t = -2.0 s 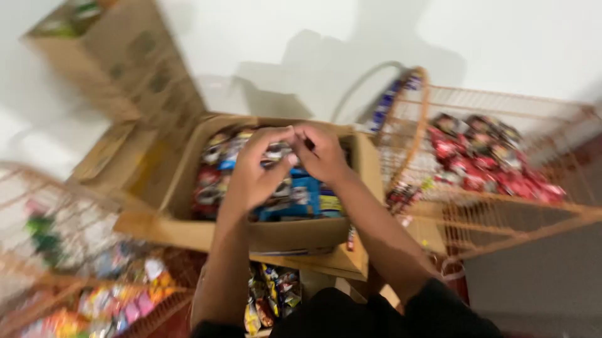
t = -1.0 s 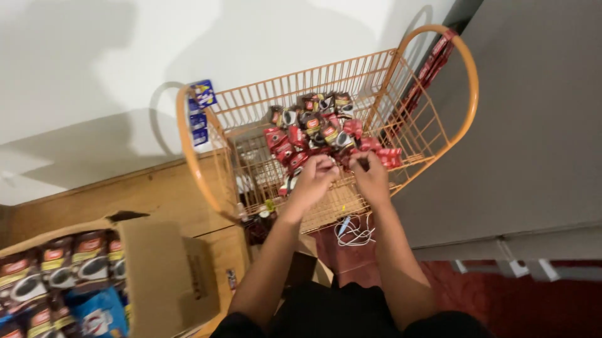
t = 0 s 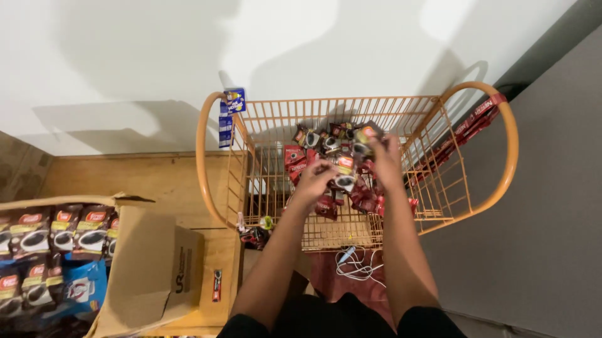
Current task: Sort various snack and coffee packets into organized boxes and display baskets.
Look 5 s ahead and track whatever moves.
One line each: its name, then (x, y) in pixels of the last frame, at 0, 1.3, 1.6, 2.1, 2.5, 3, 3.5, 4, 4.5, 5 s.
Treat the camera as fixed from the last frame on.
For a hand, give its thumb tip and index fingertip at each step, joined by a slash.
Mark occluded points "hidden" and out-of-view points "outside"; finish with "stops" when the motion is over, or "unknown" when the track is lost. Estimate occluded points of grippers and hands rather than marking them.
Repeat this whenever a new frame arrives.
brown coffee granules packet: (344, 173) (26, 279) (50, 281) (51, 278) (59, 274) (61, 273) (55, 276) (70, 280) stops
brown coffee granules packet: (365, 141) (84, 254) (57, 296) (102, 286) (103, 290) (101, 290) (83, 297) (100, 284) stops
left hand: (336, 170)/(336, 170) (21, 295)/(8, 282) (41, 298)/(24, 296) (37, 304)/(30, 290) (40, 312)/(44, 294) (34, 311)/(43, 297) (27, 315)/(28, 303) (37, 329)/(17, 316) (274, 246)/(273, 232) (311, 133)/(301, 130)
right hand: (372, 139)/(375, 140) (72, 265)/(84, 227) (48, 309)/(34, 293) (90, 298)/(84, 275) (85, 291)/(76, 287) (69, 304)/(72, 279) (31, 289)/(37, 285) (187, 259)/(185, 252) (307, 240)/(310, 236) (339, 145)/(347, 142)

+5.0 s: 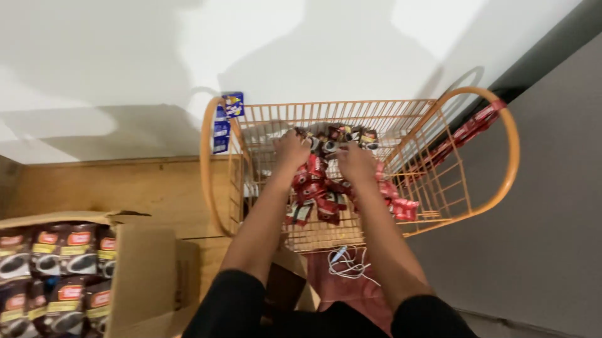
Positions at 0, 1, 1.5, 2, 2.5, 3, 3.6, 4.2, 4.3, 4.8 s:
brown coffee granules packet: (305, 139) (270, 212) outside outside outside hidden hidden outside outside hidden
brown coffee granules packet: (334, 141) (281, 166) (128, 251) outside outside outside outside outside outside hidden
left hand: (308, 139)/(297, 136) (268, 222)/(253, 182) outside outside outside outside outside outside outside (332, 200)/(327, 187)
right hand: (337, 152)/(345, 149) (299, 175)/(297, 166) (113, 274)/(110, 248) outside outside outside outside outside/(134, 333) (193, 335)/(188, 319) (374, 210)/(376, 199)

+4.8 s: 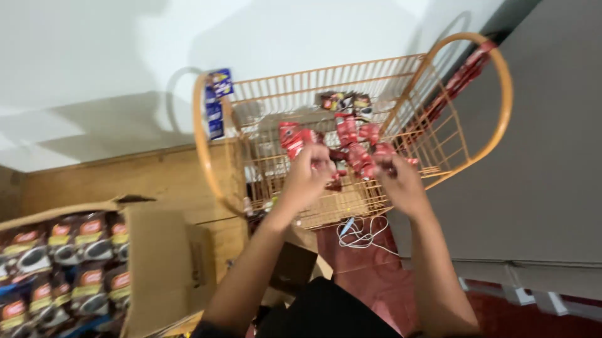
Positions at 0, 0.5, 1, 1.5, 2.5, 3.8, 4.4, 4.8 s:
red premium coffee packet: (346, 129) (346, 129) (342, 119) (328, 116) outside outside outside outside
red premium coffee packet: (369, 133) (369, 133) (360, 134) (368, 128) (144, 235) (111, 337) (116, 325) outside
left hand: (332, 166)/(326, 154) (335, 111)/(337, 92) (351, 128)/(333, 118) (335, 126)/(334, 107) outside outside outside outside
right hand: (374, 170)/(375, 159) (382, 123)/(378, 106) (364, 141)/(354, 124) (377, 112)/(366, 107) (122, 251)/(110, 225) outside outside outside

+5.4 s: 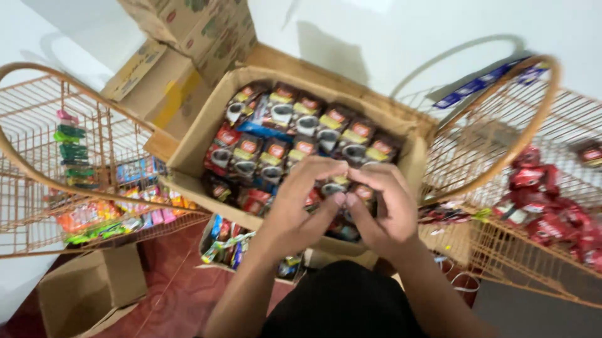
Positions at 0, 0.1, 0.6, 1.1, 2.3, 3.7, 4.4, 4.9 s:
brown coffee granules packet: (590, 152) (590, 152) (590, 152) (597, 169) (561, 184) (213, 194) hidden hidden
brown coffee granules packet: outside outside outside outside (573, 179) (251, 209) (250, 211) (254, 207)
left hand: (338, 197)/(340, 169) (386, 215)/(389, 181) (567, 254)/(567, 225) (582, 169)/(580, 148) (554, 151)/(551, 145) (224, 187)/(232, 183) (221, 186)/(223, 171) (242, 204)/(261, 196)
right hand: (350, 196)/(355, 172) (386, 210)/(400, 183) (554, 255)/(582, 238) outside outside/(595, 149) (267, 208)/(260, 192) (269, 214)/(255, 204) (307, 218)/(301, 203)

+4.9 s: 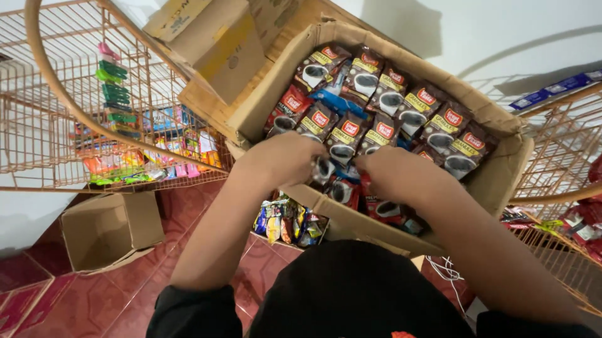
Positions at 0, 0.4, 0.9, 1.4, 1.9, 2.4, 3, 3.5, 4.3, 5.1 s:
red premium coffee packet: (342, 192) (342, 192) (354, 202) (367, 214) (377, 217) (370, 202) (370, 202) (370, 202) hidden hidden
red premium coffee packet: (384, 207) (384, 207) (370, 191) (385, 229) (407, 222) (407, 222) (407, 222) (407, 222) hidden hidden
brown coffee granules packet: (318, 171) (322, 173) (303, 167) (303, 167) (303, 167) (303, 167) (303, 167) hidden hidden hidden
left hand: (308, 167)/(326, 160) (323, 166)/(326, 152) (345, 186)/(351, 182) (354, 203)/(360, 196) (361, 209)/(372, 211) (360, 192)/(369, 191) (498, 194)/(510, 167) outside outside outside
right hand: (371, 191)/(364, 174) (369, 180)/(357, 177) (392, 196)/(400, 192) (395, 212)/(396, 211) (426, 193)/(429, 190) (416, 194)/(414, 171) (484, 179)/(495, 174) outside outside outside

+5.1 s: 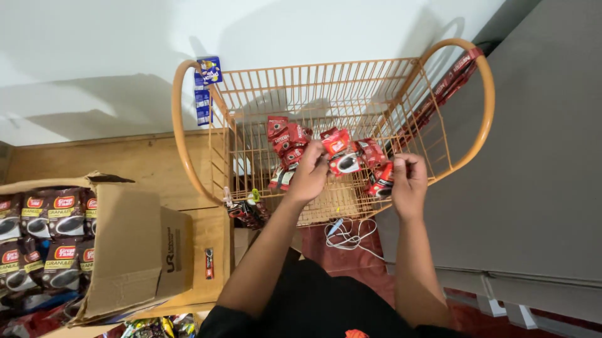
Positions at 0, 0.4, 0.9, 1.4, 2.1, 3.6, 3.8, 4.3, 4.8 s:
red premium coffee packet: (340, 152) (333, 156) (303, 154) (287, 175) (287, 171) (299, 157) (297, 166) (280, 166) (82, 253)
red premium coffee packet: (382, 180) (343, 201) (323, 204) (316, 206) (322, 203) (318, 209) (310, 213) (288, 215) (127, 287)
left hand: (327, 158)/(332, 152) (318, 167)/(325, 145) (281, 146)/(290, 140) (291, 169)/(295, 159) (277, 156)/(276, 158) (275, 152)/(281, 146) (280, 160)/(280, 134) (269, 148)/(277, 148) (72, 228)/(79, 217)
right hand: (396, 161)/(396, 159) (351, 166)/(354, 163) (326, 165)/(329, 163) (312, 177)/(320, 168) (314, 172)/(320, 166) (333, 161)/(336, 151) (317, 164)/(305, 166) (308, 167)/(298, 172) (159, 220)/(153, 204)

